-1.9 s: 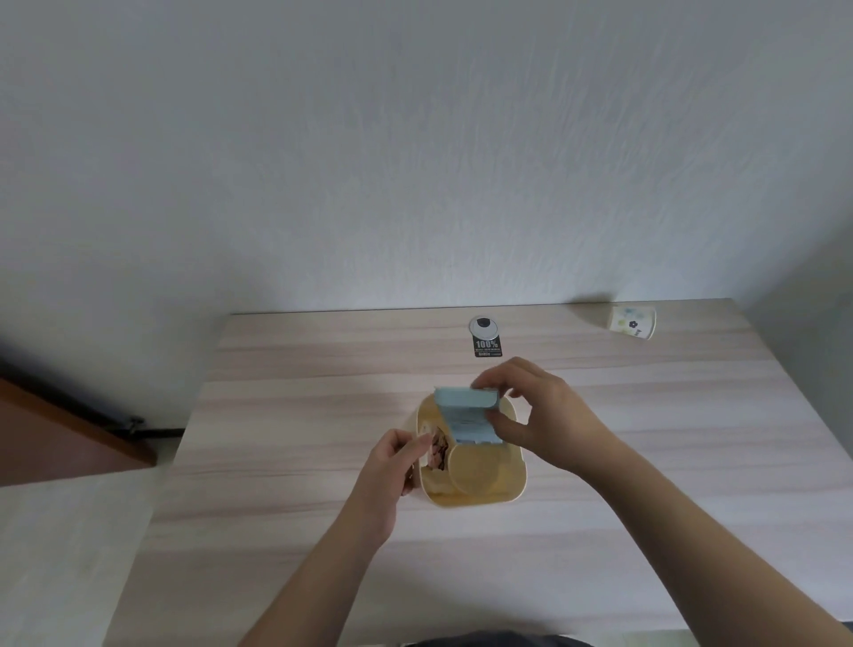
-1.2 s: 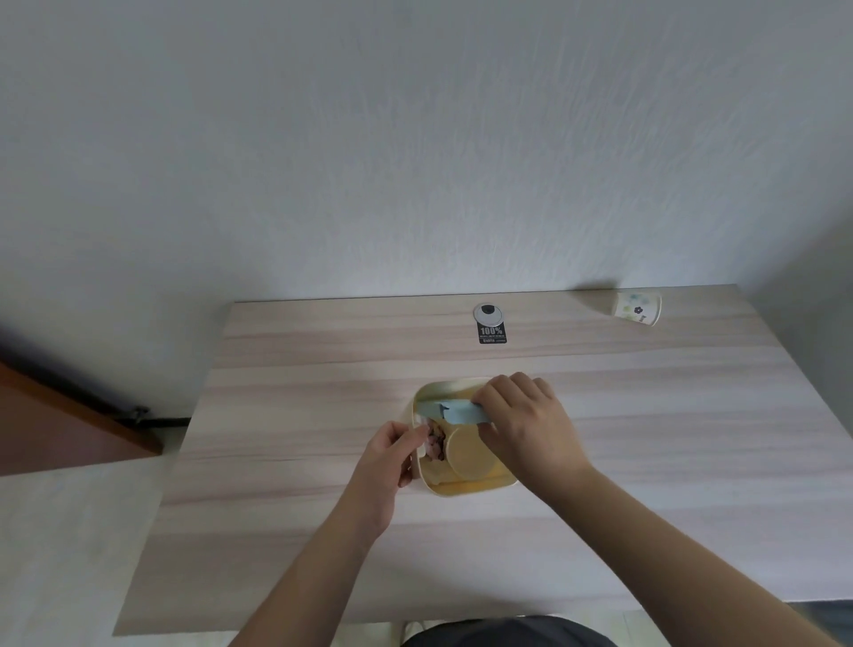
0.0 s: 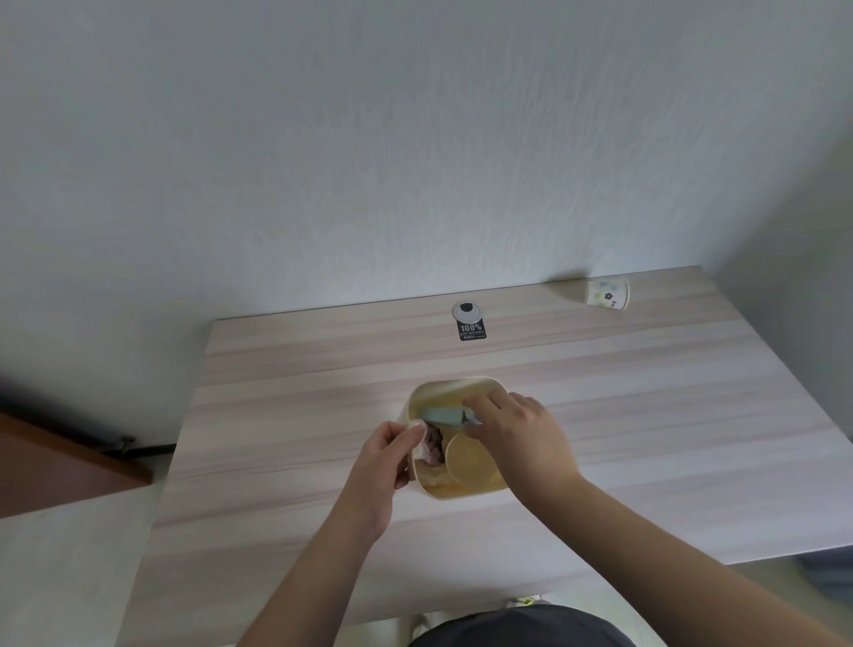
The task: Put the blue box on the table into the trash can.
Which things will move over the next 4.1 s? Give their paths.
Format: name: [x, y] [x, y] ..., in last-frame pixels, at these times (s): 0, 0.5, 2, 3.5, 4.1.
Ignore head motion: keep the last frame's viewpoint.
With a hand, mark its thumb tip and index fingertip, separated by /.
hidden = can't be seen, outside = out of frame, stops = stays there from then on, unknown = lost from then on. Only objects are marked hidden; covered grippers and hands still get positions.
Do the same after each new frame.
cream plastic trash can: [460, 442] [462, 459] outside [829, 358] [746, 342]
light blue box: [448, 416] [441, 447] outside [827, 351] [742, 336]
left hand: [424, 432]/[410, 446] [426, 454]/[415, 465] outside [816, 350]/[779, 364] [723, 351]/[730, 371]
right hand: [479, 434]/[480, 424] [474, 472]/[471, 467] outside outside [727, 297]/[712, 271]

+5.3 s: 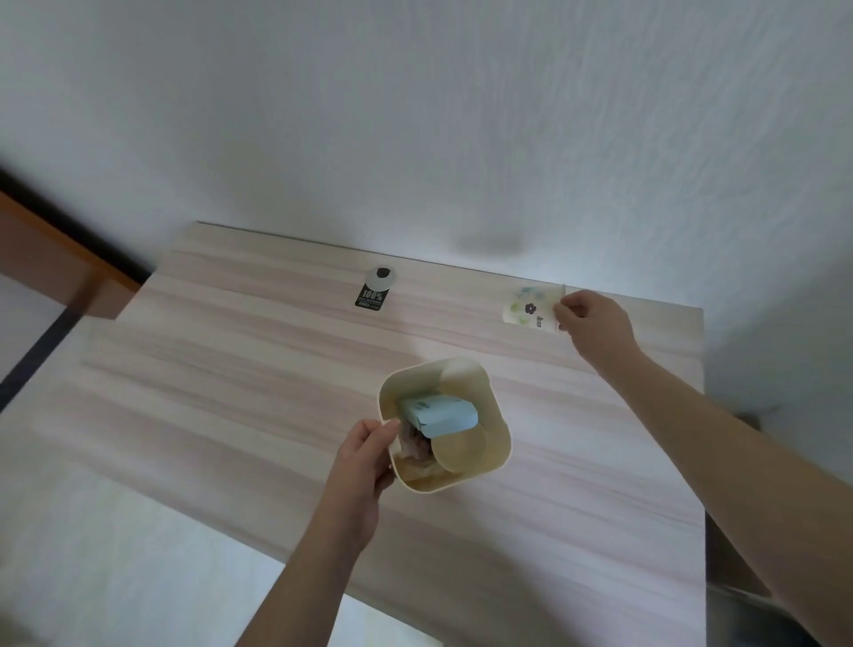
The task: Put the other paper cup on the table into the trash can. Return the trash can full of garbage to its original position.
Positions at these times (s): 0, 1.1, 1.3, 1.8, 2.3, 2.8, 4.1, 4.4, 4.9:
cream plastic trash can: [444, 424] [510, 498] [502, 509] [481, 525] [468, 524] [441, 520] outside outside outside
light blue box: [440, 415] [508, 462] [501, 468] [488, 488] [477, 507] [441, 505] outside outside outside
white patterned paper cup: [534, 308] [555, 507] [537, 518] [511, 535] [487, 546] [454, 544] outside outside outside
left hand: [403, 431]/[382, 449] [458, 493]/[435, 503] [451, 498]/[431, 510] [431, 509]/[416, 518] [416, 507]/[400, 513] [381, 497]/[374, 503] outside outside outside
right hand: [559, 307]/[554, 311] [597, 559]/[588, 566] [576, 563]/[574, 581] [535, 573]/[524, 570] [508, 556]/[499, 552] [590, 577]/[576, 535] outside outside/[635, 610] outside

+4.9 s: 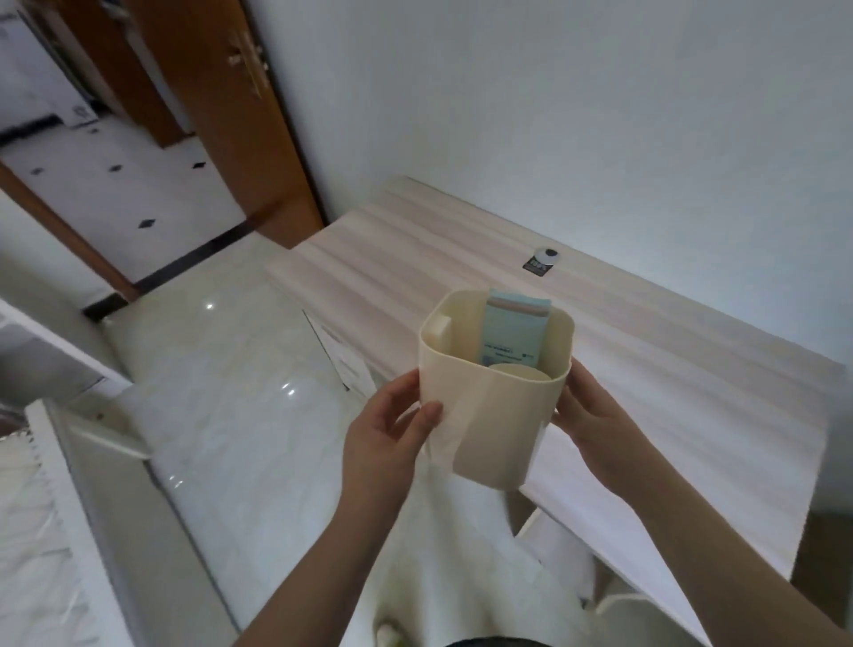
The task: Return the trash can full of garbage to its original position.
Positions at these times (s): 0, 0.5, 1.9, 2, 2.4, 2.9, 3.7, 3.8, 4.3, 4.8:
cream plastic trash can: [493, 390] [226, 364] [106, 246] [85, 240] [27, 209] [87, 176] [144, 121] [145, 115] [199, 104] [279, 106]
light blue box: [514, 330] [237, 305] [108, 199] [84, 193] [25, 162] [89, 140] [154, 93] [157, 87] [219, 83] [303, 91]
left hand: [437, 406]/[426, 373] [193, 397]/[155, 355] [115, 262]/[68, 253] [88, 255]/[45, 246] [19, 219]/outside [74, 178]/[56, 174] [124, 122]/[125, 116] [127, 118]/[129, 110] [178, 104]/[191, 93] [253, 102]/[277, 94]
right hand: [546, 382]/[529, 348] [270, 346]/[270, 319] [140, 235]/[138, 207] [114, 229]/[115, 202] [48, 188]/[63, 177] [112, 166]/[115, 152] [154, 111]/[171, 108] [151, 101]/[170, 100] [201, 97]/[216, 91] [276, 104]/[296, 100]

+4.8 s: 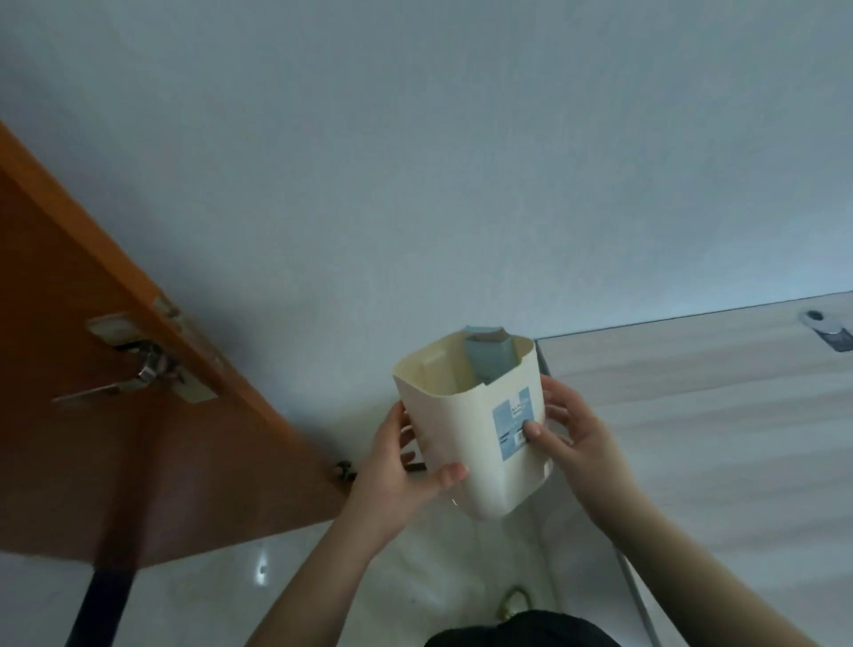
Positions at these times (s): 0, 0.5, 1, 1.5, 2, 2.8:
cream plastic trash can: [475, 420] [531, 349] [591, 336] [659, 362] [655, 354] [646, 346]
light blue box: [490, 354] [561, 306] [632, 313] [693, 348] [684, 345] [673, 335]
white patterned paper cup: hidden hidden [598, 328] [656, 362] [655, 358] [645, 362]
left hand: [469, 468]/[421, 396] [519, 376]/[491, 324] [561, 338]/[564, 306] [621, 325]/[626, 325] [625, 324]/[633, 333] [590, 314]/[602, 327]
right hand: [524, 428]/[528, 385] [573, 363]/[586, 333] [637, 349]/[646, 327] [723, 378]/[710, 374] [716, 368]/[707, 359] [697, 363]/[685, 364]

